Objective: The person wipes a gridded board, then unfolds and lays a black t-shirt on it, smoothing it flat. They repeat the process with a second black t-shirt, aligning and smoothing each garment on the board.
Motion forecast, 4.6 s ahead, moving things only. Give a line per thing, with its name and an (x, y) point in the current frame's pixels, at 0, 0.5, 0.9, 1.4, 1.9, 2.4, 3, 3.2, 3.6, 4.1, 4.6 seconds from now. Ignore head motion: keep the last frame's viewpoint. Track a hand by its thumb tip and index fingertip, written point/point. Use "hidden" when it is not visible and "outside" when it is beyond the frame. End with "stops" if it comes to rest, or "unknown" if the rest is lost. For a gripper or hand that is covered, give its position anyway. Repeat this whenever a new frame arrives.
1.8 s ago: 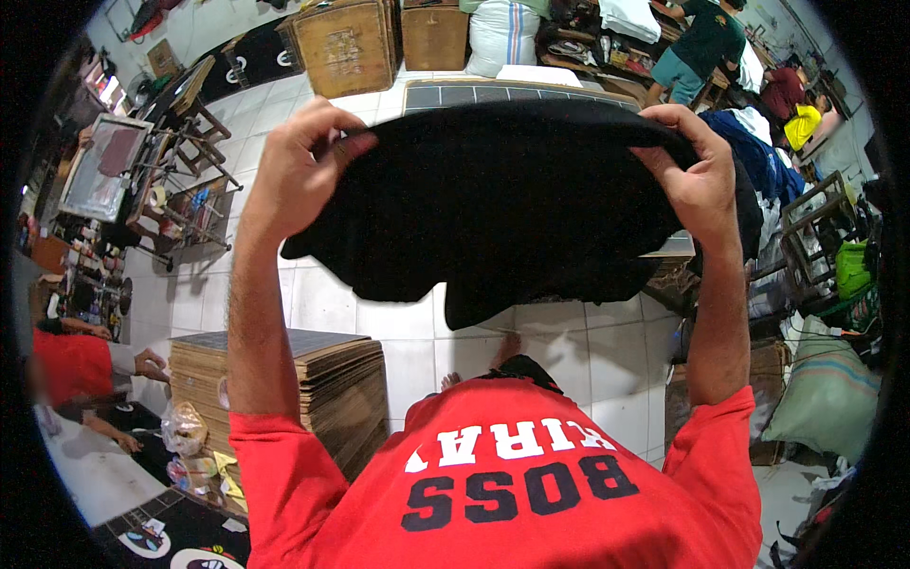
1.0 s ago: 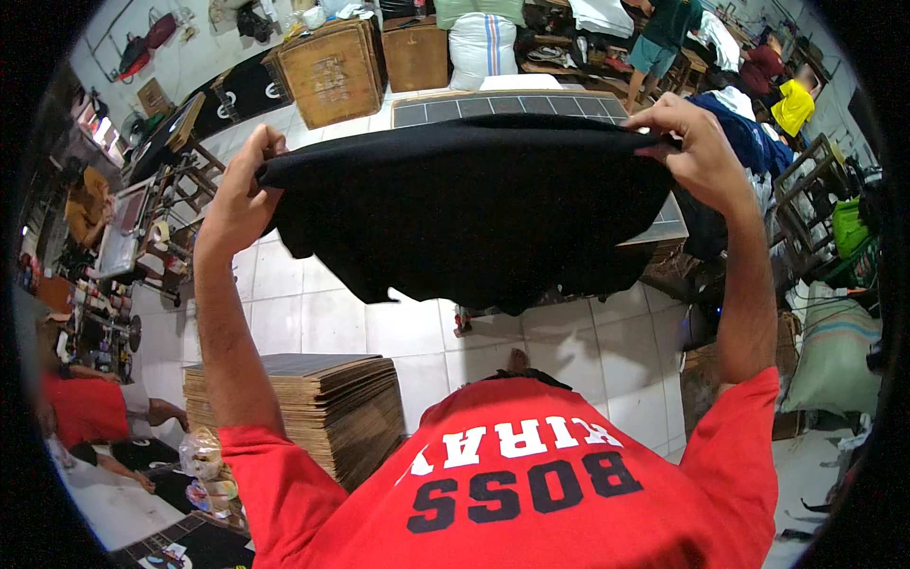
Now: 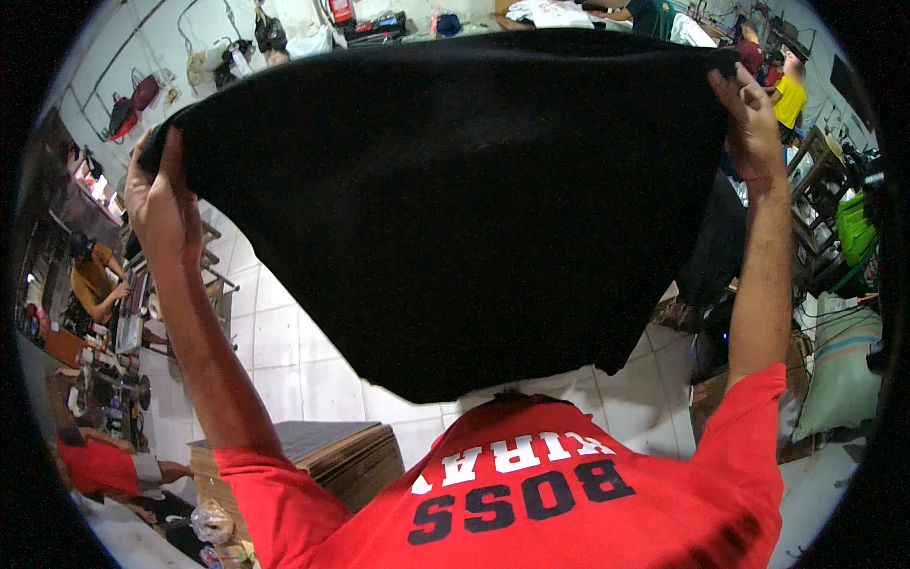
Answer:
black t-shirt panel: (462, 199) (508, 262) (505, 292) (521, 300) (519, 296) (519, 297) (517, 296) (505, 296) (505, 299) (515, 261) (488, 144)
left hand: (169, 137)/(169, 124) (232, 191)/(236, 193) (374, 293)/(391, 309) (380, 353)/(383, 354) (361, 349)/(372, 351) (366, 350)/(376, 355) (370, 354)/(372, 355) (372, 354)/(374, 355) (372, 353)/(382, 363) (315, 267)/(323, 284) (249, 101)/(259, 102)
right hand: (720, 71)/(706, 59) (657, 133)/(636, 131) (597, 258)/(600, 259) (628, 287)/(623, 286) (624, 292)/(629, 287) (624, 280)/(620, 284) (638, 277)/(636, 285) (640, 277)/(636, 285) (633, 280)/(631, 289) (662, 195)/(661, 201) (670, 56)/(657, 54)

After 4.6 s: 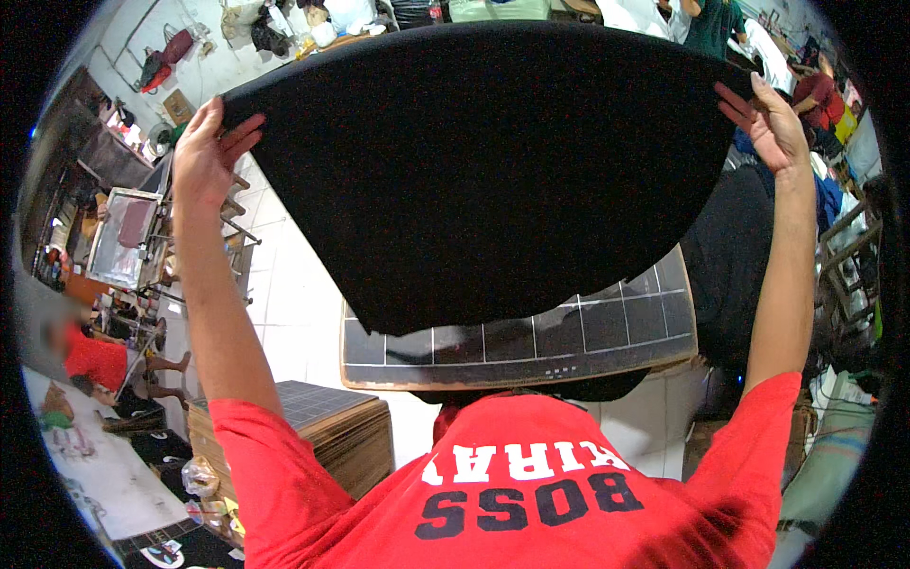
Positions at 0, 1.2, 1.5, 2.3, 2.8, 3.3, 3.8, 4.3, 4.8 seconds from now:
black t-shirt panel: (491, 164) (486, 166) (496, 181) (505, 206) (503, 216) (502, 223) (508, 232) (510, 237) (523, 243)
left hand: (214, 101)/(229, 98) (368, 180)/(380, 184) (373, 203)/(384, 211) (377, 265)/(387, 274) (378, 291)/(386, 301) (377, 308)/(387, 319) (378, 323)/(389, 335) (378, 330)/(388, 340) (372, 329)/(379, 339)
right hand: (754, 75)/(737, 67) (628, 158)/(621, 167) (646, 185)/(637, 194) (667, 244)/(660, 254) (673, 269)/(670, 280) (673, 284)/(674, 295) (675, 292)/(677, 303) (676, 298)/(676, 308) (670, 307)/(665, 315)

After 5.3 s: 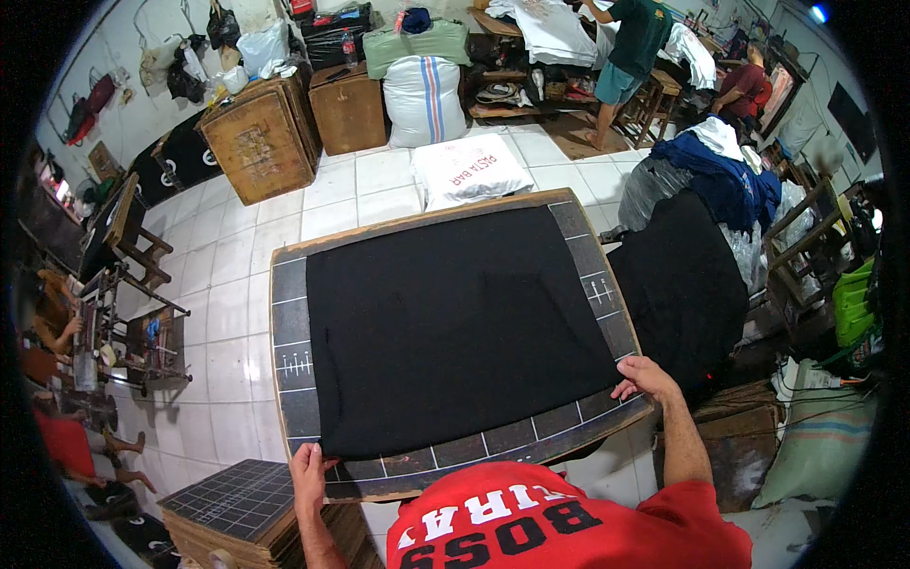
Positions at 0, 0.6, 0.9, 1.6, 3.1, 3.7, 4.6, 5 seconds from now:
left hand: (315, 443)/(323, 453) (315, 443)/(324, 454) (316, 445)/(321, 457) (449, 461)/(438, 434) (382, 278)/(367, 255) (363, 341)/(352, 322) (394, 458)/(389, 457) (399, 459)/(390, 457)
right hand: (619, 363)/(616, 371) (618, 367)/(618, 374) (620, 372)/(622, 380) (546, 424)/(544, 400) (498, 252)/(502, 225) (431, 381)/(425, 361) (474, 443)/(472, 439) (470, 443)/(471, 438)

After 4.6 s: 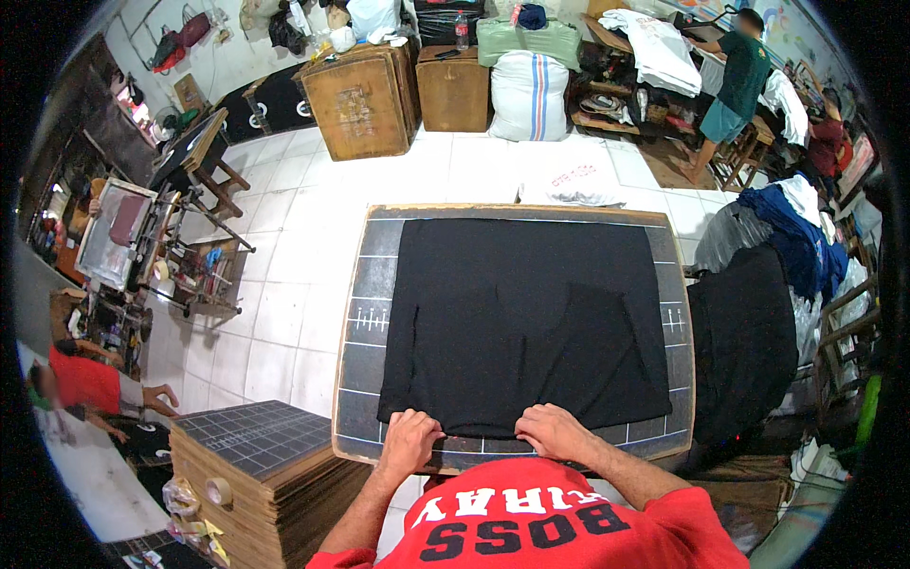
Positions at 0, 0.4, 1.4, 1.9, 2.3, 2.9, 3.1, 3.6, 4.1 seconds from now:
black t-shirt panel: (526, 327) (523, 325) (496, 329) (526, 325) (521, 329) (524, 359) (526, 366) (525, 360) (520, 344)
left hand: (441, 433)/(436, 431) (446, 436)/(438, 432) (311, 349)/(311, 343) (449, 309)/(441, 279) (456, 359)/(453, 354) (451, 505)/(459, 486) (450, 521)/(457, 502) (439, 509)/(438, 503) (399, 399)/(385, 397)
right hand: (522, 437)/(522, 433) (520, 436)/(522, 432) (478, 255)/(473, 230) (616, 310)/(620, 297) (636, 358)/(642, 341) (663, 473)/(660, 461) (656, 495)/(651, 486) (620, 503)/(618, 492) (478, 364)/(468, 334)

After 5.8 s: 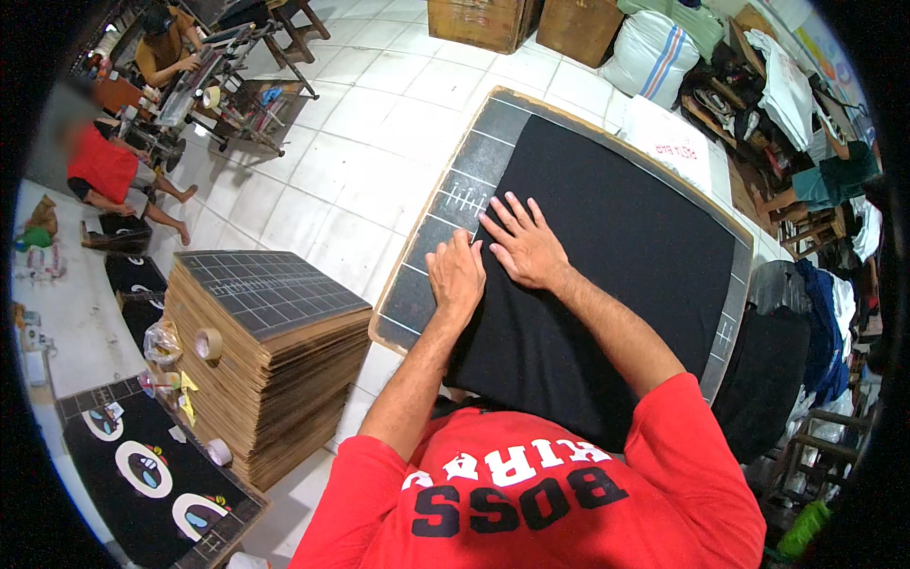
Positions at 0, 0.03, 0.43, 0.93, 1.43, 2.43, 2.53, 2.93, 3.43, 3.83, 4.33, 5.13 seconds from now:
black t-shirt panel: (597, 270) (598, 271) (597, 270) (594, 274) (596, 277) (607, 295) (607, 292) (607, 292) (613, 285) (609, 280) (607, 283) (615, 286)
left hand: (477, 243)/(466, 238) (477, 245)/(465, 238) (458, 295)/(448, 283) (456, 289)/(446, 279) (451, 310)/(437, 291) (500, 319)/(496, 291) (516, 320)/(512, 288) (527, 404)/(550, 372) (614, 367)/(635, 331) (696, 289)/(707, 259) (713, 259)/(725, 242) (704, 294)/(720, 283)
right hand: (495, 247)/(486, 215) (493, 254)/(484, 221) (479, 296)/(467, 263) (485, 284)/(472, 253) (474, 312)/(461, 280) (462, 400)/(463, 398) (511, 383)/(523, 363) (627, 384)/(619, 378) (713, 353)/(707, 353) (705, 273)/(711, 258) (720, 274)/(720, 278) (716, 289)/(729, 291)

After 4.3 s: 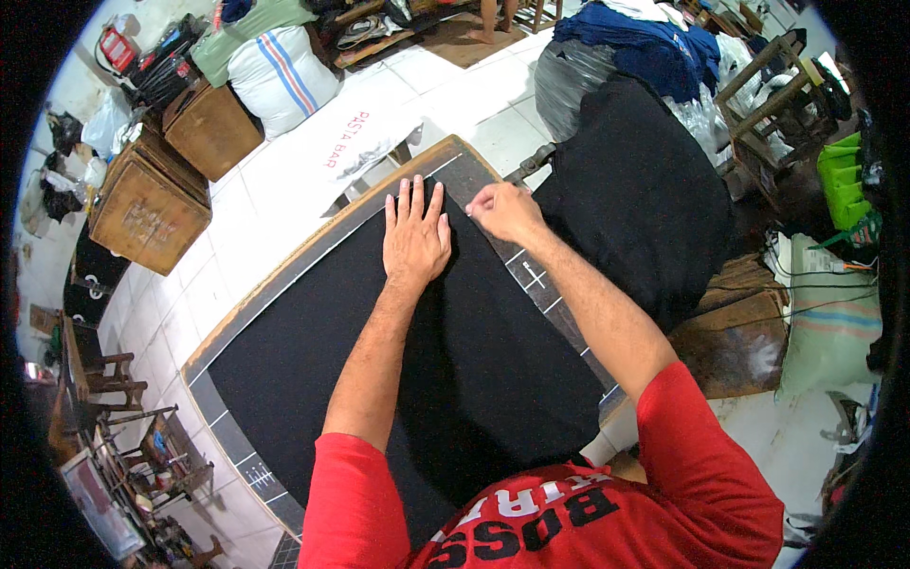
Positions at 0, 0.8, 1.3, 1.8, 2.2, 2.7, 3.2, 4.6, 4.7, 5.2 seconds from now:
black t-shirt panel: (405, 356) (412, 354) (413, 361) (409, 360) (411, 358) (408, 362) (409, 363) (437, 382) (436, 385) (441, 402)
left hand: (444, 216)/(435, 182) (476, 260)/(477, 225) (510, 316)/(511, 279) (455, 243)/(446, 209) (455, 234)/(458, 201) (486, 279)/(490, 244) (485, 282)/(490, 245) (554, 377)/(561, 342) (563, 389)/(570, 352) (548, 420)/(542, 378)
right hand: (471, 210)/(480, 207) (484, 231)/(502, 202) (517, 297)/(540, 247) (477, 252)/(502, 203) (463, 230)/(484, 180) (495, 262)/(516, 215) (496, 284)/(512, 260) (581, 387)/(596, 364) (581, 383)/(595, 362) (622, 371)/(630, 359)

